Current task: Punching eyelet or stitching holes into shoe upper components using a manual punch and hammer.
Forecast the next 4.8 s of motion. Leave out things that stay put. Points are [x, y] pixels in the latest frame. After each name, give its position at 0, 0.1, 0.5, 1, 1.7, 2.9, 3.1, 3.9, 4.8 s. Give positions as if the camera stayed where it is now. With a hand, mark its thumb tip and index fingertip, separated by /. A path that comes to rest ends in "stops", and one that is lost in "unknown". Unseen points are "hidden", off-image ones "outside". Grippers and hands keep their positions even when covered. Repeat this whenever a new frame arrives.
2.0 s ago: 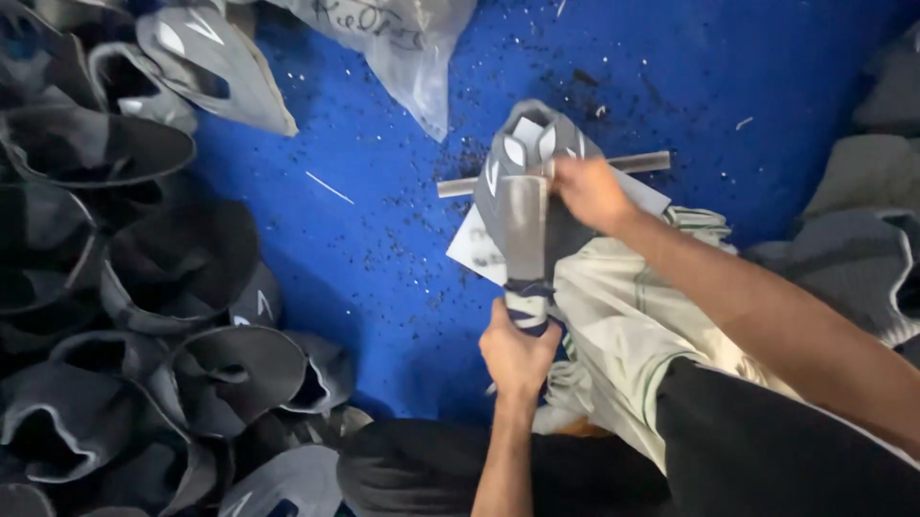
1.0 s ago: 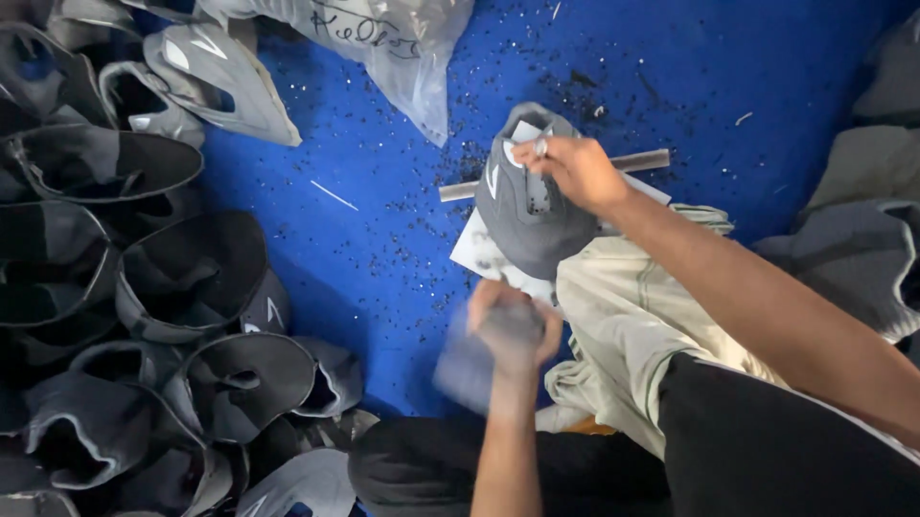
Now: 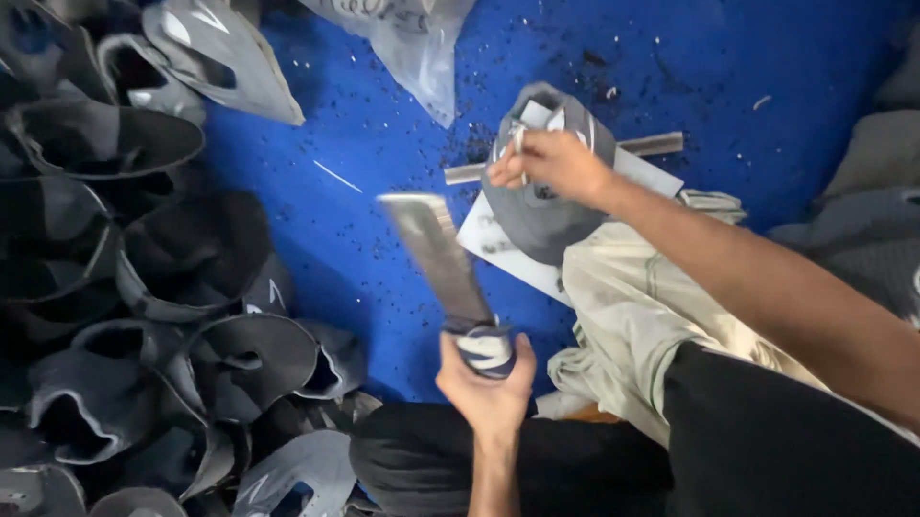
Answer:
small metal hole punch: [519, 146] [516, 151] [515, 163] [513, 178] [527, 108] [552, 90] [645, 63] outside hidden
flat metal striking bar with wrapped handle: [463, 302] [384, 322] [503, 253] [497, 271] [481, 257] [496, 300] [571, 346] stops
gray shoe upper with white markings: hidden hidden hidden hidden hidden hidden outside outside [522, 63]
left hand: [524, 334]/[490, 329] [518, 367]/[477, 364] [531, 303]/[503, 295] [522, 303]/[502, 302] [529, 295]/[496, 290] [504, 350]/[474, 331] unknown
right hand: [522, 146]/[514, 146] [513, 164]/[505, 167] [523, 187]/[509, 184] [518, 176]/[505, 172] [514, 113]/[508, 120] [545, 93]/[533, 96] [621, 72]/[605, 73] outside [553, 65]/[528, 22]

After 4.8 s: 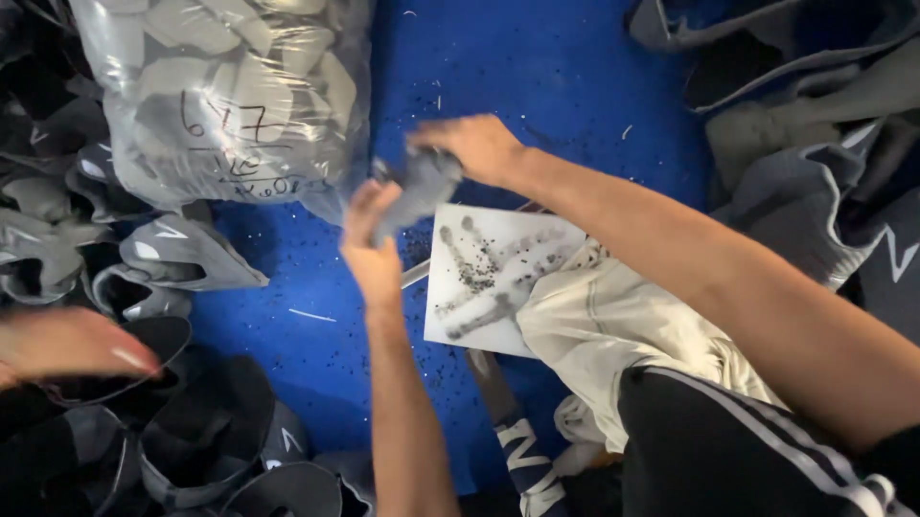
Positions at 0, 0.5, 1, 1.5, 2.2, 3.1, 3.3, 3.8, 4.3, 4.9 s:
small metal hole punch: hidden hidden hidden hidden hidden [501, 205] [499, 222] [501, 235] [496, 199] [498, 201]
flat metal striking bar with wrapped handle: [509, 424] [509, 424] [509, 424] [509, 424] [509, 424] [504, 392] [508, 409] [438, 510] [459, 357] [466, 327]
gray shoe upper with white markings: [414, 190] [484, 253] [484, 257] [499, 237] stops
left hand: [399, 234]/[397, 196] [477, 317]/[493, 272] [446, 306]/[401, 285] [491, 289]/[443, 248] [502, 308]/[508, 267] [544, 413]/[485, 389] [549, 436]/[504, 422] [516, 470]/[452, 459] [526, 374]/[498, 374] [530, 347]/[501, 343]
right hand: [448, 173]/[414, 151] [537, 254]/[489, 239] [541, 256]/[490, 241] [557, 255]/[512, 228] [569, 276]/[521, 250] [502, 221]/[502, 222] [497, 231]/[493, 232] [507, 245]/[492, 241] [489, 199]/[483, 208] [495, 211]/[491, 219]

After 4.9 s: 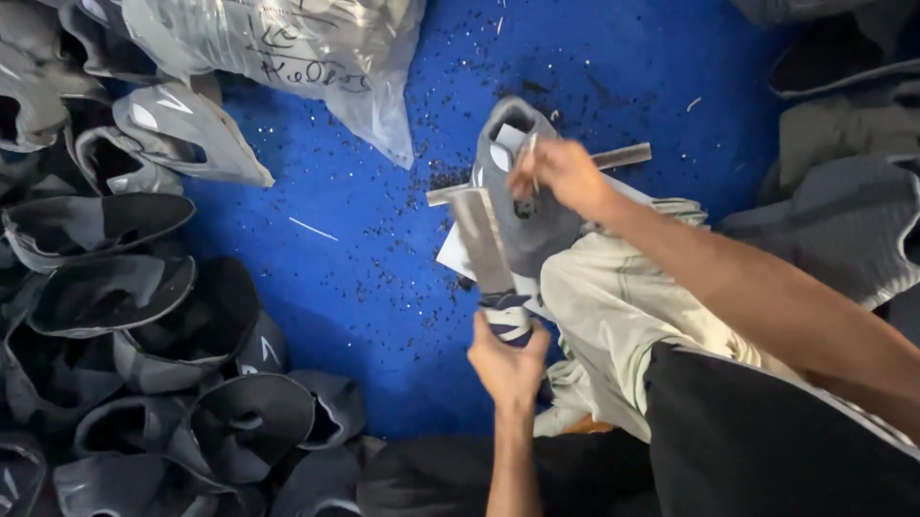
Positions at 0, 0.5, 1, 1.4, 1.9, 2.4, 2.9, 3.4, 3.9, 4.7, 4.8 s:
small metal hole punch: [532, 158] [528, 168] [525, 139] [522, 115] [513, 136] [497, 210] [493, 176] [497, 152] [495, 143] [487, 155] [486, 156]
flat metal striking bar with wrapped handle: [494, 280] [510, 249] [516, 229] [396, 448] [461, 318] [470, 340] [440, 432] [395, 470] [333, 428] [434, 370] [477, 242]
left hand: [537, 316]/[507, 306] [547, 302]/[513, 284] [542, 293]/[506, 277] [515, 331]/[458, 334] [512, 351]/[484, 351] [511, 339]/[484, 334] [500, 337]/[462, 337] [489, 354]/[445, 365] [491, 342]/[456, 346] [460, 299]/[450, 284] [507, 299]/[477, 287]
right hand: [525, 168]/[519, 176] [525, 169]/[516, 167] [521, 164]/[515, 157] [517, 117]/[510, 123] [507, 132]/[502, 139] [498, 206]/[490, 209] [499, 186]/[487, 188] [494, 162]/[485, 165] [489, 145]/[484, 152] [492, 154]/[479, 149] [493, 158]/[477, 151]

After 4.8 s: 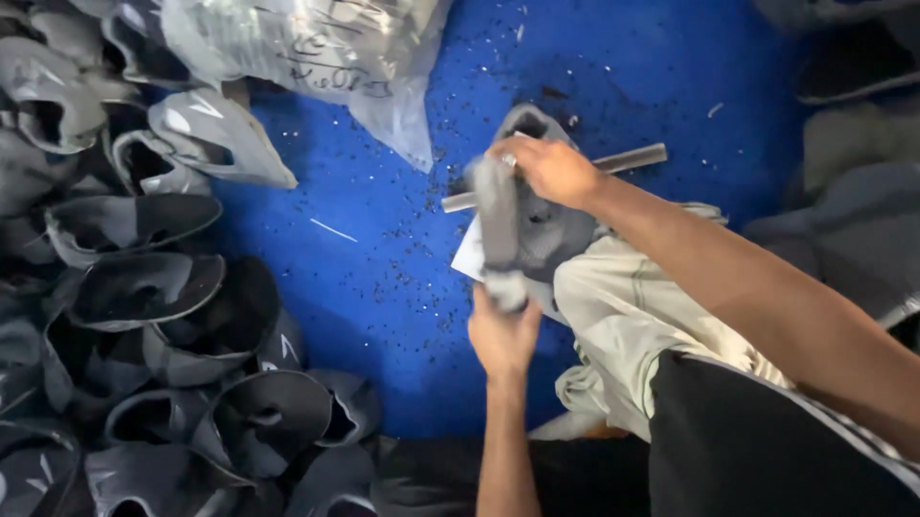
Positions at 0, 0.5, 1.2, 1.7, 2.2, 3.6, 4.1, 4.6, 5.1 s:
small metal hole punch: [509, 161] [691, 96] hidden hidden hidden [558, 171] [537, 188] [548, 200] [535, 170]
flat metal striking bar with wrapped handle: [499, 244] [523, 378] [523, 378] [523, 378] [523, 378] [523, 378] [514, 365] [532, 281] [447, 493]
gray shoe upper with white markings: hidden outside [491, 196] [515, 109] [534, 201] stops
left hand: [528, 301]/[498, 289] [472, 279]/[451, 270] [457, 310]/[428, 250] [464, 143]/[451, 130] [498, 262]/[510, 231] [556, 383]/[500, 342] [562, 427]/[503, 381] [559, 334]/[528, 322] [526, 406]/[470, 400]
right hand: [515, 163]/[500, 156] [673, 99]/[663, 93] [620, 235]/[593, 215] [552, 114]/[558, 64] [599, 230]/[564, 193] [550, 184]/[541, 185] [538, 204]/[533, 203] [557, 203]/[541, 200] [533, 176]/[525, 181]

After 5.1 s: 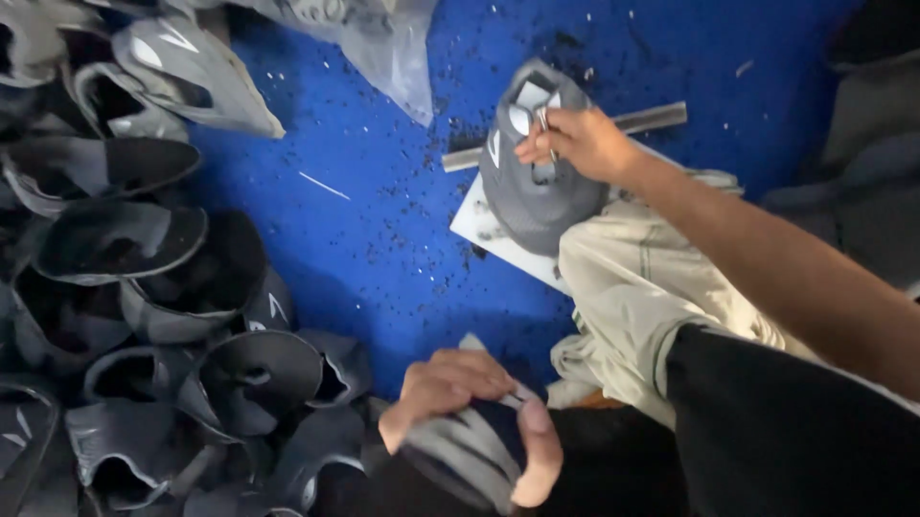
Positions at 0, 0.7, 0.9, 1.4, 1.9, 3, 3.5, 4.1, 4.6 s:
small metal hole punch: [545, 129] [549, 128] [550, 113] [548, 105] [546, 96] [523, 143] [516, 143] [524, 96] [513, 107]
flat metal striking bar with wrapped handle: [446, 474] [467, 411] [514, 245] [534, 207] [448, 408] [481, 277] [490, 253] [478, 254] [490, 237]
left hand: [534, 386]/[473, 379] [540, 306]/[503, 309] [557, 286]/[525, 273] [558, 272]/[518, 253] [530, 286]/[485, 277] [527, 309]/[498, 301] [531, 298]/[501, 290] [526, 291]/[494, 284] [530, 270]/[499, 264]
right hand: [542, 135]/[533, 141] [548, 138]/[536, 143] [551, 126]/[539, 130] [547, 139]/[527, 131] [548, 106]/[537, 107] [524, 157]/[508, 158] [526, 164]/[513, 164] [514, 106]/[503, 116] [513, 121]/[499, 120]

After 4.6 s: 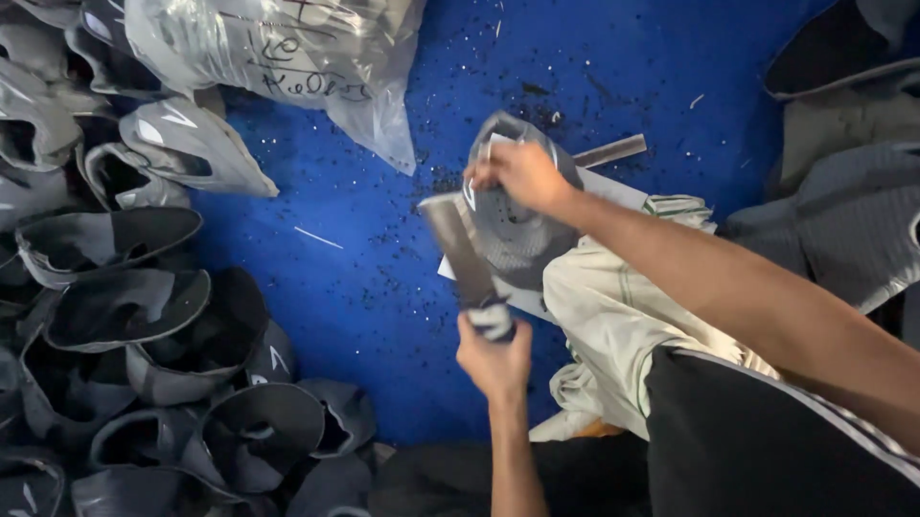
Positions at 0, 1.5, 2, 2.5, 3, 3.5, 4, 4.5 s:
small metal hole punch: [486, 155] [658, 95] outside [565, 124] [563, 151] [560, 171] [529, 180] hidden
flat metal striking bar with wrapped handle: [471, 280] [530, 392] [530, 392] [530, 392] [530, 392] [530, 392] [516, 380] [529, 273]
gray shoe upper with white markings: [841, 50] [841, 50] [840, 15] [514, 216] [518, 205] [524, 197] stops
left hand: [515, 307]/[484, 304] [281, 374]/[286, 361] [522, 344]/[527, 333] [472, 223]/[456, 208] [502, 283]/[524, 250] [546, 341]/[535, 300] [562, 427]/[500, 380] [551, 333]/[525, 328]
right hand: [488, 168]/[475, 168] [638, 96]/[628, 94] [876, 63]/[882, 58] [543, 189]/[532, 113] [596, 242]/[555, 212] [552, 189]/[547, 181] [526, 187]/[522, 191] [543, 206]/[523, 199]

